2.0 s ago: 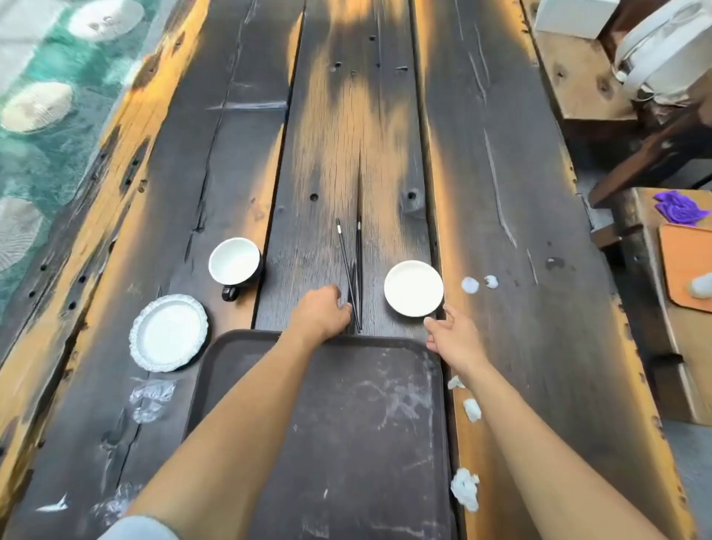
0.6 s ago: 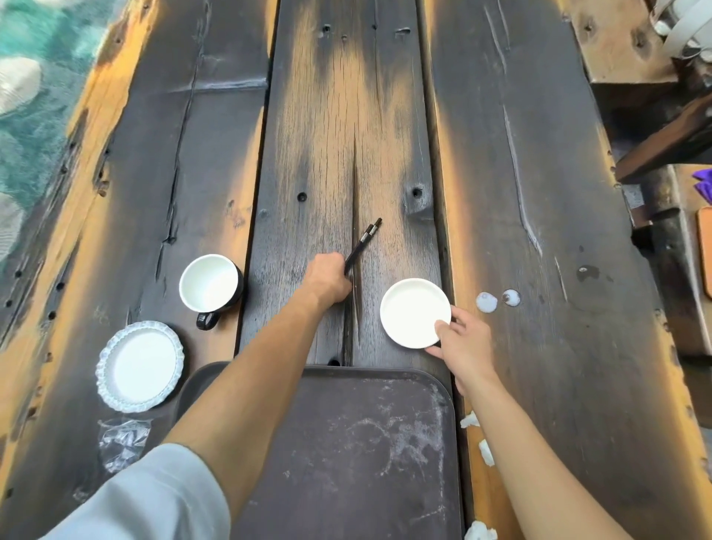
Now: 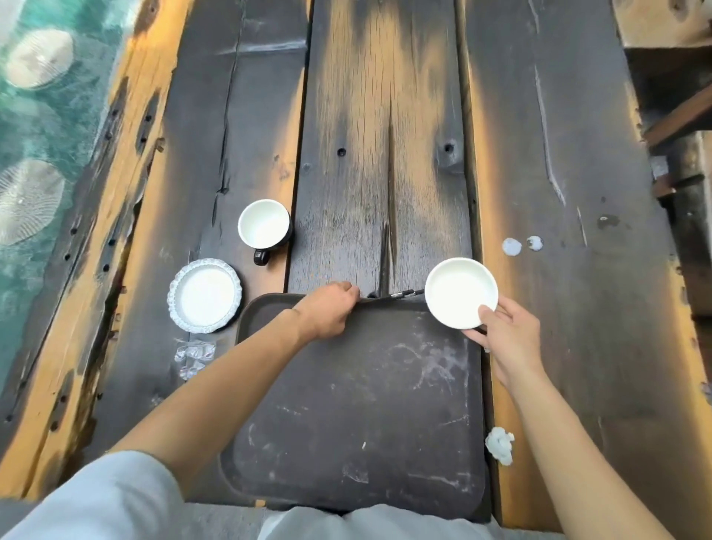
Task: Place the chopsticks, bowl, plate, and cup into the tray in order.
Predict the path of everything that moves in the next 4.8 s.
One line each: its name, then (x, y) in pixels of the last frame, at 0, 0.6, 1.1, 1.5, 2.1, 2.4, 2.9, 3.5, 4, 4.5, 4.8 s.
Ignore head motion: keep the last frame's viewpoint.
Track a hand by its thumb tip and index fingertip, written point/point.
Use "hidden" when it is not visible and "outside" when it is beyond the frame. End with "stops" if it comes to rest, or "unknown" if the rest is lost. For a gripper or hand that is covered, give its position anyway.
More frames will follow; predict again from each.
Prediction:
black chopsticks: (365, 298) (361, 314) (370, 315) (370, 312) (370, 313) (370, 313) (349, 317) stops
white bowl: (461, 293) (449, 326) (453, 334) (456, 331) (453, 330) (452, 329) (441, 329) (452, 330) stops
small scalloped plate: (205, 295) (205, 295) (205, 295) (205, 295) (205, 295) (205, 295) (205, 295) (211, 295) (220, 292) (218, 290) (252, 322)
black cup with white inside: (265, 227) (265, 227) (265, 227) (265, 227) (265, 227) (265, 227) (265, 227) (265, 227) (266, 226) (267, 233) (276, 268)
left hand: (343, 305)/(348, 297) (335, 322)/(347, 316) (346, 327)/(352, 325) (339, 327)/(351, 324) (345, 318)/(356, 314) (344, 324)/(357, 316) (282, 327)/(281, 308) (179, 320)/(167, 308) (184, 306)/(181, 305) (177, 302)/(170, 302) (209, 340)/(204, 340)
right hand: (482, 311)/(489, 293) (470, 342)/(479, 324) (472, 350)/(483, 332) (473, 347)/(482, 332) (476, 343)/(485, 330) (476, 341)/(484, 328) (445, 318)/(445, 305) (259, 275)/(264, 269) (255, 256)/(250, 262) (258, 264)/(258, 267) (269, 310)/(270, 309)

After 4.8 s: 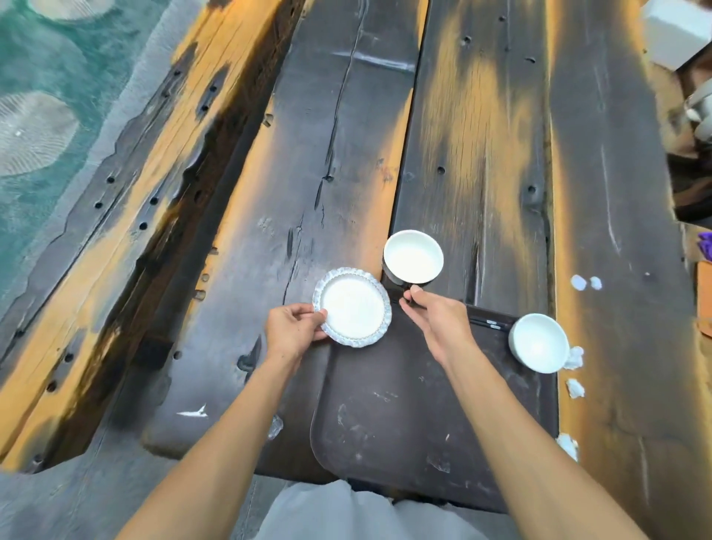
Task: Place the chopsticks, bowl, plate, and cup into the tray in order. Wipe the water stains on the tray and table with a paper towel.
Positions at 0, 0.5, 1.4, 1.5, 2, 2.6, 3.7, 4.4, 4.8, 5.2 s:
small scalloped plate: (352, 306) (363, 334) (368, 327) stops
black cup with white inside: (413, 259) (413, 330) (383, 330) stops
crumpled white tissue: (574, 357) (574, 357) (574, 357) (574, 357) (574, 357) (574, 357) (574, 357) (574, 357) (572, 353) (571, 393)
small white tissue wad: (575, 387) (575, 387) (575, 387) (575, 387) (575, 387) (575, 387) (575, 387) (569, 397) (563, 364) (565, 410)
crumpled white tissue: (567, 446) (567, 446) (567, 446) (567, 446) (567, 446) (567, 446) (568, 450) (580, 407) (570, 371) (577, 418)
left hand: (325, 315)/(315, 315) (346, 357)/(338, 350) (347, 353)/(346, 354) (350, 361)/(350, 360) (352, 361)/(350, 357) (356, 369)/(349, 356) (511, 445)/(495, 379) (510, 451)/(497, 379) stops
right hand: (410, 295)/(406, 295) (412, 369)/(406, 369) (375, 364)/(370, 372) (375, 363)/(370, 371) (374, 359)/(371, 364) (385, 371)/(382, 369) (565, 463)/(570, 432) (575, 404)/(570, 388) (567, 371)/(563, 353) (564, 414)/(558, 391)

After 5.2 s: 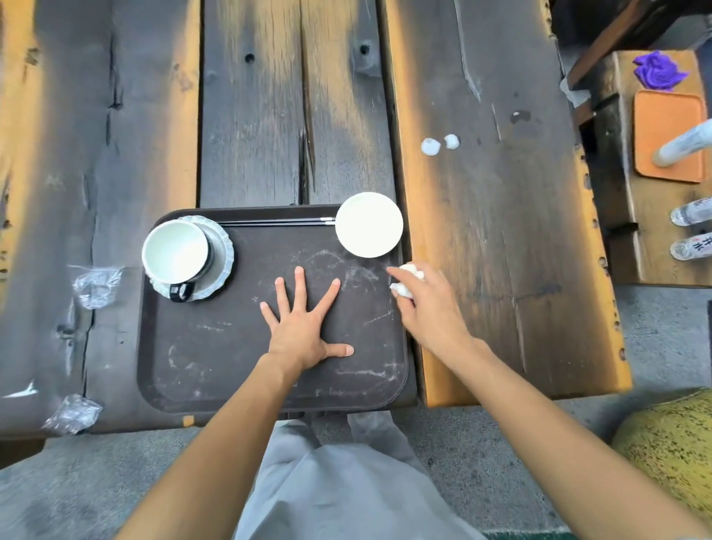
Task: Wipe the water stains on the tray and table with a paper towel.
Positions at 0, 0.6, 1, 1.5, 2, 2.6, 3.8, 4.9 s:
crumpled white tissue: (411, 271) (368, 303) stops
small white tissue wad: (398, 289) (347, 302) stops
crumpled white tissue: (405, 294) (362, 333) stops
clear plastic wrapper: (97, 286) (97, 286) (97, 286) (97, 286) (85, 285) (73, 304) (167, 335) (164, 341)
small clear plastic wrapper: (73, 414) (73, 414) (73, 414) (73, 414) (75, 408) (116, 358) (140, 343) hidden
left hand: (355, 350)/(335, 279) (341, 355)/(317, 297) (305, 357)/(299, 310) (103, 407)/(96, 391) (80, 409)/(60, 395) (99, 359)/(107, 350) (114, 347)/(122, 321) (290, 355)/(294, 315)
right hand: (398, 294)/(392, 272) (359, 356)/(344, 322) (343, 353)/(334, 320) (153, 352)/(155, 340) (78, 298)/(87, 264) (72, 312)/(93, 310) (171, 344)/(209, 319) (362, 307)/(370, 302)

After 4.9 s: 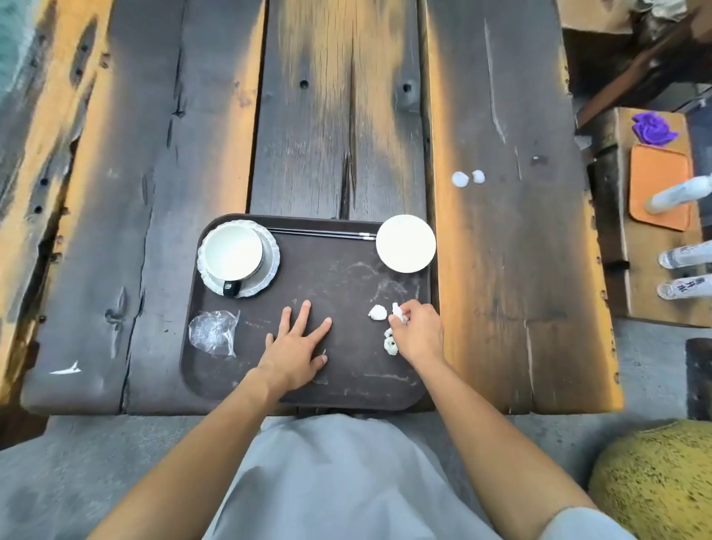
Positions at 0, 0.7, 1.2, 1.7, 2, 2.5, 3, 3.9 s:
crumpled white tissue: (398, 312) (474, 220) (542, 164) (512, 171) (513, 190) (512, 158) (498, 178) (475, 165)
left hand: (324, 355)/(329, 318) (400, 211)/(391, 207) (433, 179)/(430, 153) stops
right hand: (393, 316)/(399, 312) (480, 217)/(473, 209) (545, 159)/(541, 155) (520, 175)/(516, 179) (514, 195)/(511, 197) (511, 155)/(512, 153) (501, 175)/(499, 172) (481, 162)/(476, 160)

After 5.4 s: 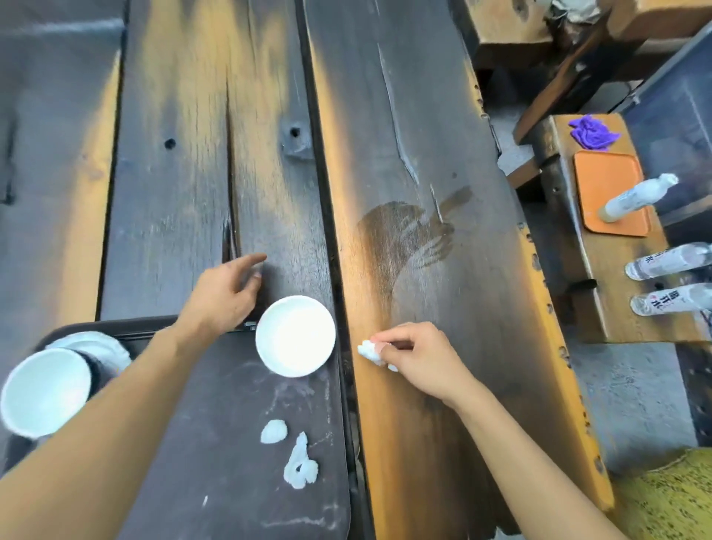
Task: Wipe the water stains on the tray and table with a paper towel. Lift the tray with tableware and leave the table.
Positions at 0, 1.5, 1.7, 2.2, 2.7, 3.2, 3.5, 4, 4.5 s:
white bowl: (295, 336) (295, 336) (295, 336) (295, 336) (293, 336) (284, 334) (254, 344) outside hidden
small scalloped plate: (98, 356) (98, 356) (98, 356) (98, 356) (123, 388) (100, 416) (52, 481) outside outside
black cup with white inside: (47, 393) (47, 393) (47, 393) (47, 393) (47, 394) (8, 433) outside outside hidden
dark brown tray: (189, 440) (189, 440) (189, 440) (187, 448) (184, 450) (173, 472) (158, 535) outside outside
crumpled white tissue: (374, 353) (298, 422) (298, 422) (298, 422) (297, 423) (299, 427) (295, 451) outside outside
small white tissue wad: (274, 431) (274, 431) (274, 431) (274, 431) (274, 429) (275, 436) (267, 468) outside outside
crumpled white tissue: (300, 464) (300, 464) (300, 464) (300, 464) (300, 466) (307, 474) (313, 508) outside outside
clear plastic wrapper: hidden (16, 521) (16, 521) (16, 521) (26, 510) outside outside outside outside
left hand: (256, 272)/(263, 256) outside outside outside/(12, 454) (13, 442)/(17, 459) outside outside outside unknown
right hand: (380, 347)/(366, 344) (337, 454)/(314, 450) (335, 407)/(343, 392) (331, 389)/(341, 384) (329, 388)/(331, 398) (332, 386)/(335, 396) (328, 392)/(336, 403) (194, 491)/(224, 487) outside

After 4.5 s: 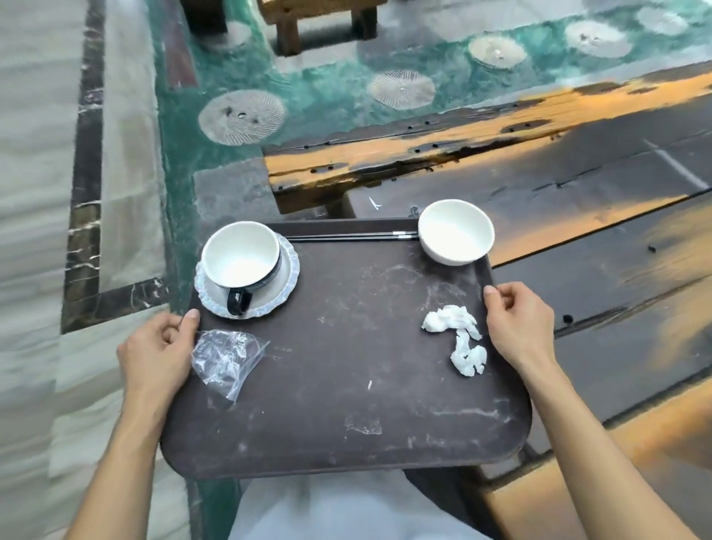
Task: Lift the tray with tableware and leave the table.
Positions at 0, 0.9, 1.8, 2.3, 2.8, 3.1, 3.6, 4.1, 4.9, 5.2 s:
white bowl: (456, 232) (172, 166) (175, 43) (147, 2) outside outside outside outside outside outside
small scalloped plate: (265, 289) (36, 270) (71, 144) (50, 85) (21, 37) (34, 22) outside outside outside outside
black cup with white inside: (240, 257) (6, 244) (43, 126) (31, 68) (5, 20) (20, 7) outside outside outside outside
dark brown tray: (345, 343) (140, 299) (159, 161) (129, 108) (81, 61) (91, 43) outside outside outside outside
crumpled white tissue: (455, 320) (214, 251) (215, 114) (178, 69) (126, 23) (132, 7) outside outside outside outside
small white tissue wad: (433, 323) (194, 258) (201, 121) (165, 74) (114, 27) (121, 11) outside outside outside outside
crumpled white tissue: (468, 355) (219, 278) (223, 128) (182, 80) (124, 30) (130, 13) outside outside outside outside
clear plastic wrapper: (228, 360) (15, 345) (63, 204) (39, 135) (4, 80) (20, 61) (55, 15) outside outside outside
left hand: (194, 309)/(191, 335) outside (13, 171)/(23, 193) outside/(4, 122) outside outside outside/(30, 1) outside outside outside
right hand: (492, 286)/(491, 300) (262, 213)/(269, 226) (245, 98)/(252, 109) (212, 59)/(218, 70) (165, 17)/(176, 30) (168, 2)/(178, 13) outside outside outside outside

